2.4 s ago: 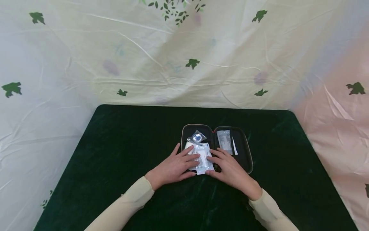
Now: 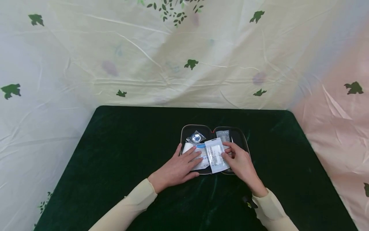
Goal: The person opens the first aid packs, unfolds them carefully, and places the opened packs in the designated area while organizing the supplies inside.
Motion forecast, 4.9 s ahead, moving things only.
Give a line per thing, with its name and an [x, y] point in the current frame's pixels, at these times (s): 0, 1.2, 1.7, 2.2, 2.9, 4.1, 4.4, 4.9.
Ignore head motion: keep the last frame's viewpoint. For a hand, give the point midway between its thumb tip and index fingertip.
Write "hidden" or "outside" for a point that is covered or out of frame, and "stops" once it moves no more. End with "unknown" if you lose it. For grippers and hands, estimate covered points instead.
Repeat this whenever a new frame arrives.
flat white sachet: [217, 155] [243, 142] [246, 142] [243, 143] [240, 143] [231, 142] [229, 142] [226, 142]
right hand: [223, 149] [250, 137] [252, 138] [250, 139] [245, 138] [237, 138] stops

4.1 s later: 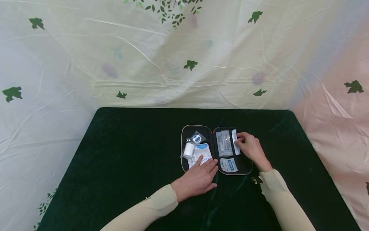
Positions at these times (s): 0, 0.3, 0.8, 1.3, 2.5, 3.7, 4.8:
flat white sachet: [231, 142] [229, 142] [226, 142] [225, 142] stops
blue and white surgical pad packet: [201, 153] [201, 153] [201, 153] [201, 153] [204, 156] [199, 157] [212, 153]
right hand: [237, 138] [236, 137] [235, 137] [234, 137] [228, 141] [204, 163] [225, 155]

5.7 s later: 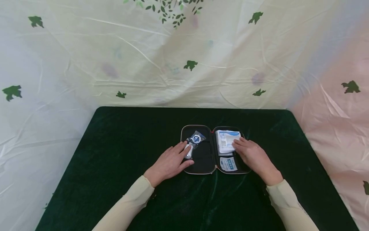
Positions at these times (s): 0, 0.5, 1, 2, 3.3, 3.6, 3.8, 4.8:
right hand: [235, 149] [227, 148] [207, 154] [200, 157] stops

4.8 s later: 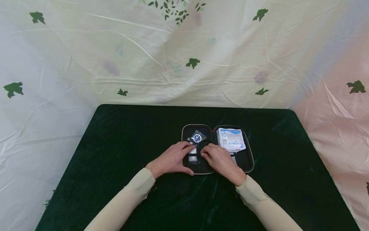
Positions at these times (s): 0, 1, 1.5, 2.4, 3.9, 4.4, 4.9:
white gauze roll: [193, 155] [193, 162] stops
blue tape roll in clear wrapper: [197, 138] [197, 138] [197, 138] [197, 138] [205, 143] [205, 146] [204, 150]
right hand: [201, 154] [201, 155] [201, 155] [200, 135] [206, 138] [205, 142] [203, 148]

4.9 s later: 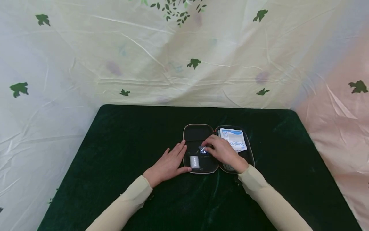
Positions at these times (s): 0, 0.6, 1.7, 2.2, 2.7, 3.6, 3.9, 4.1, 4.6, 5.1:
blue and white surgical pad packet: [234, 139] [234, 139] [234, 139] [234, 139] [232, 139] [229, 136] [226, 136] [223, 136] [211, 140] [204, 148]
blue tape roll in clear wrapper: [205, 150] [206, 159] stops
right hand: [204, 147] [205, 151] [216, 147] [227, 144] [229, 145] [230, 141] [229, 139] [227, 139] [215, 146] [204, 156]

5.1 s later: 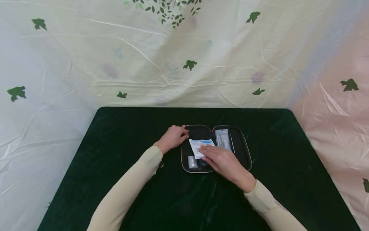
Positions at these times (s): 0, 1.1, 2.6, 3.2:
blue and white surgical pad packet: [201, 148] [198, 147] [197, 141] [197, 139]
right hand: [201, 155] [196, 154] [193, 151] [194, 148]

